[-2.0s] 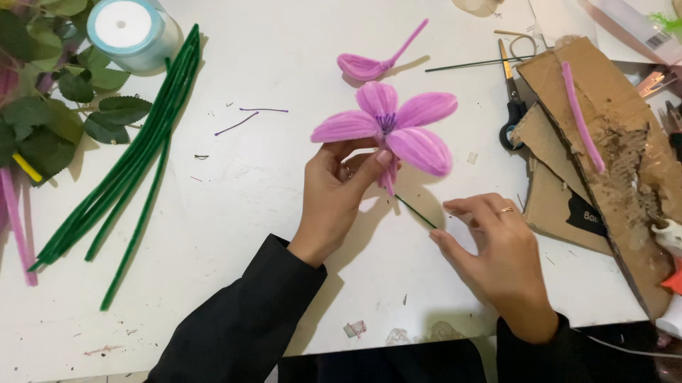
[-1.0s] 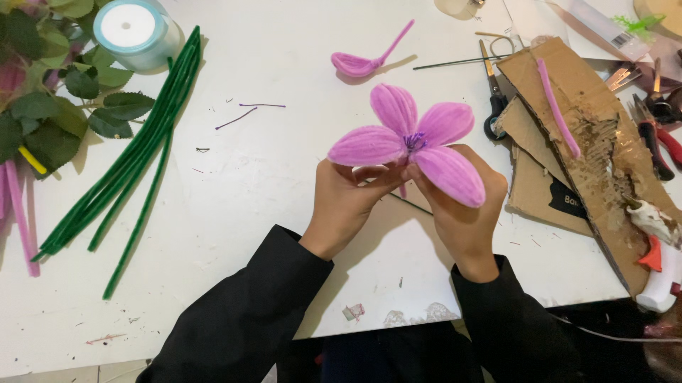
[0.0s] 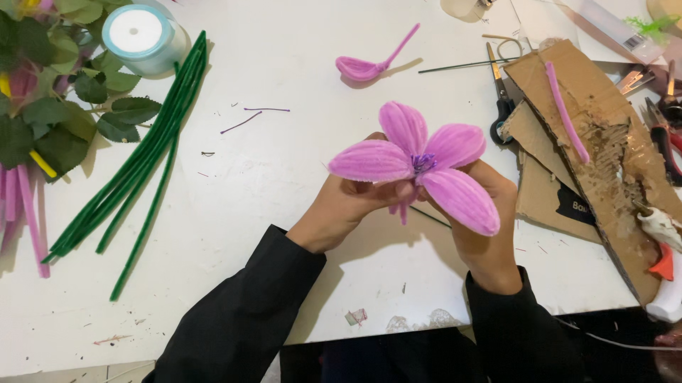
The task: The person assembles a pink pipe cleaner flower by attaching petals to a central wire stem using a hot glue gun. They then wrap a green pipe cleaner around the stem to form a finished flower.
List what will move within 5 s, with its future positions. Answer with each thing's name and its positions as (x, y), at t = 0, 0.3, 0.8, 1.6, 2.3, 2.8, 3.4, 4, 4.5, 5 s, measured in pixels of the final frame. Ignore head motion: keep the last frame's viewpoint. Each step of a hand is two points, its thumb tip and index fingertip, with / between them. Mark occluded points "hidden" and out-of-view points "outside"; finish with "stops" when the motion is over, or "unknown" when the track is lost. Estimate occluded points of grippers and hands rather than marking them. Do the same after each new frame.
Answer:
pink pipe cleaner flower: (421, 166) (411, 167) (403, 166) (403, 159) (394, 151) (392, 152) (386, 139) (362, 126) (363, 134) (360, 132)
green wire stem: (435, 219) (435, 219) (435, 219) (435, 219) (435, 219) (435, 219) (435, 219) (406, 213) (438, 202) (412, 193)
left hand: (416, 202)/(412, 167) (411, 196)/(404, 143) (408, 194)/(406, 164) (406, 188)/(397, 166) (405, 182)/(394, 156) (417, 181)/(395, 144) (404, 162)/(379, 136) (399, 155)/(378, 137) (379, 157)/(385, 178) (386, 159)/(390, 170)
right hand: (410, 196)/(432, 172) (413, 200)/(424, 162) (428, 180)/(429, 179) (404, 193)/(420, 174) (409, 192)/(420, 189) (408, 198)/(415, 188) (413, 198)/(411, 195) (436, 221)/(438, 226) (471, 233)/(463, 228) (437, 222)/(436, 224)

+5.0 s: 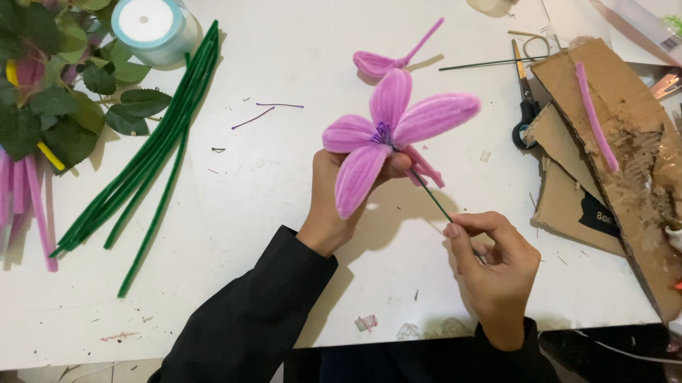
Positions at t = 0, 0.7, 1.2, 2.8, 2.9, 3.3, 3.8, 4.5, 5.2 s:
pink pipe cleaner flower: (384, 136) (390, 130) (390, 131) (418, 147) (424, 149) (429, 156) stops
green wire stem: (438, 204) (431, 201) (436, 219) (437, 245) (443, 248) (453, 253) (449, 243) stops
white hot glue gun: (677, 247) (677, 247) (677, 247) hidden outside (561, 200) (546, 197) (546, 201) (544, 205)
left hand: (411, 167)/(414, 178) (404, 161)/(403, 164) (403, 159)/(401, 163) (434, 182)/(417, 179) (431, 183)/(424, 188) (436, 193)/(435, 190) stops
right hand: (456, 230)/(455, 232) (446, 231)/(443, 226) (447, 225)/(448, 214) unknown

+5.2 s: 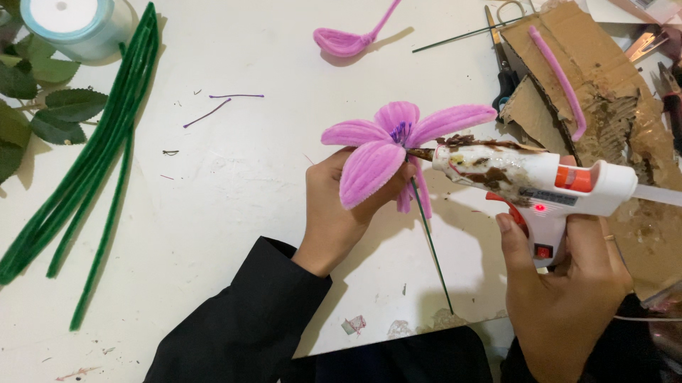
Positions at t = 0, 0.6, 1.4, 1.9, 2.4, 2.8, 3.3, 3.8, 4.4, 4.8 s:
pink pipe cleaner flower: (401, 137) (405, 140) (405, 143) (416, 158) (403, 147) (404, 140) (406, 146) (416, 152) stops
green wire stem: (429, 238) (433, 242) (433, 243) (439, 253) (433, 242) (441, 242) (437, 239) (448, 244) (455, 243) (445, 243)
white hot glue gun: (533, 184) (537, 192) (643, 202) (666, 202) stops
left hand: (411, 182)/(411, 175) (415, 186)/(416, 179) (415, 191)/(416, 183) (422, 207)/(422, 193) (415, 188)/(409, 180) (406, 188)/(411, 177) (401, 187)/(412, 176) (415, 199)/(421, 187) stops
right hand: (508, 220)/(560, 180) (512, 222)/(586, 181) (583, 237)/(665, 231) (621, 221)/(662, 244) (440, 274)/(454, 250) (459, 282)/(453, 277) (451, 275)/(446, 269) (463, 279)/(456, 275) (463, 284)/(467, 277) (458, 275)/(457, 273)

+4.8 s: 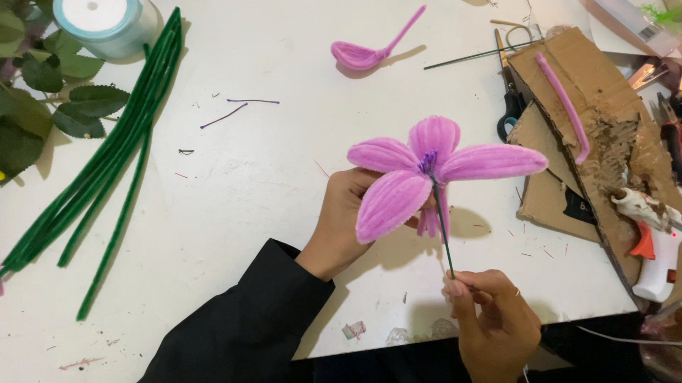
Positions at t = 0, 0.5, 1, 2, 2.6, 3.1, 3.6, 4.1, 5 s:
pink pipe cleaner flower: (428, 167) (434, 183) (432, 181) (430, 175) (423, 169) (430, 187) (424, 176) (418, 171) (408, 165)
green wire stem: (448, 255) (443, 260) (440, 261) (433, 262) (431, 265) (432, 272) (430, 260) (435, 259) (421, 259)
left hand: (426, 214)/(432, 202) (424, 224)/(429, 213) (409, 207)/(420, 212) (413, 209)/(406, 225) (423, 195)/(433, 184) (421, 220)/(433, 202) (418, 203)/(434, 188) (415, 200)/(412, 193) (415, 200)/(409, 213)
right hand: (459, 287)/(458, 285) (448, 287)/(450, 287) (442, 290)/(442, 287) (433, 285)/(428, 288) (433, 293)/(436, 296) (432, 298)/(436, 302) (435, 293)/(424, 281) (440, 218)/(399, 209) (425, 240)/(382, 246)

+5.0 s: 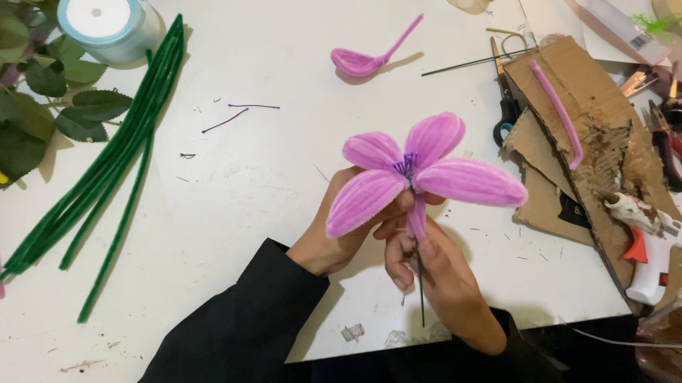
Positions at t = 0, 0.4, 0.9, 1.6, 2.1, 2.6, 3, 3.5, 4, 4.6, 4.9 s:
pink pipe cleaner flower: (407, 170) (420, 181) (423, 180) (411, 171) (319, 91) (331, 96) (367, 118) (391, 139) (403, 147) (405, 157) (406, 154)
green wire stem: (420, 262) (431, 262) (431, 262) (421, 254) (368, 200) (367, 200) (393, 223) (409, 240) (414, 246) (421, 248) (420, 246)
white hot glue gun: (651, 229) (651, 229) (651, 229) (651, 229) (651, 229) (651, 229) (651, 229) (650, 231) (626, 259) (539, 217) (534, 214)
single pink pipe cleaner petal: (360, 62) (360, 62) (360, 62) (360, 62) (360, 62) (382, 48) (404, 105) stops
left hand: (414, 204)/(408, 217) (423, 216)/(430, 207) (423, 219)/(427, 218) (409, 218)/(415, 194) (333, 117)/(339, 113) (341, 126)/(348, 123) (375, 147)/(379, 141) (395, 173)/(399, 166) (409, 178)/(405, 184) (404, 192)/(410, 192) (401, 188)/(408, 189)
right hand: (424, 243)/(381, 249) (434, 280)/(396, 288) (434, 278)/(406, 298) (480, 234)/(499, 173) (433, 98)/(424, 78) (403, 77)/(414, 78) (600, 233)/(629, 224) (618, 253)/(666, 261) (562, 276)/(595, 287) (496, 238)/(597, 211) (497, 235)/(578, 212)

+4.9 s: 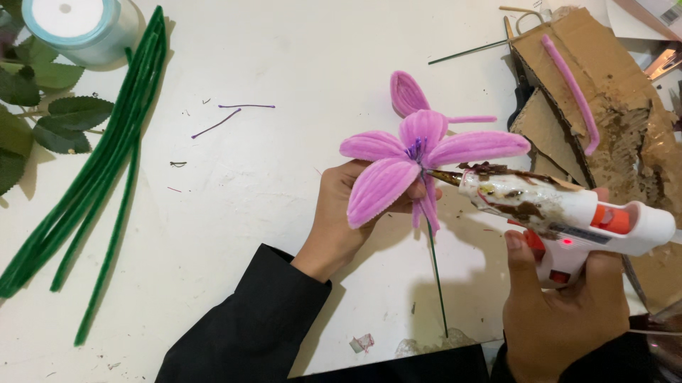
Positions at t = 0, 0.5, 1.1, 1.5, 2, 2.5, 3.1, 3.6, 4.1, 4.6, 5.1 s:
pink pipe cleaner flower: (417, 154) (419, 151) (419, 151) (419, 152) (426, 151) (367, 111) (390, 136) (387, 133) (381, 127) (406, 143) (406, 146)
green wire stem: (435, 255) (432, 254) (433, 256) (436, 257) (433, 263) (417, 236) (424, 257) (421, 247) (427, 239) (436, 250) (421, 258)
white hot glue gun: (562, 218) (561, 217) (560, 215) (555, 215) (570, 221) outside (675, 211) stops
single pink pipe cleaner petal: (410, 98) (410, 98) (410, 98) (410, 98) (410, 98) (410, 98) (417, 94) (444, 89) (473, 122) (486, 160) (471, 171)
left hand: (412, 193)/(420, 192) (415, 194)/(424, 192) (415, 192)/(425, 194) (418, 193)/(424, 190) (423, 194)/(416, 164) (375, 152)/(381, 148) (410, 178)/(394, 169) (408, 173)/(395, 168) (386, 169)/(393, 171) (416, 181)/(401, 162) (412, 187)/(402, 174)
right hand: (518, 238)/(611, 214) (521, 239)/(619, 215) (523, 236)/(594, 216) (515, 236)/(592, 216) (529, 240)/(621, 220) (646, 229)/(665, 248) (441, 134)/(449, 139) (455, 140)/(462, 134) (467, 176)/(469, 133) (424, 208)/(455, 176) (423, 192)/(427, 183)

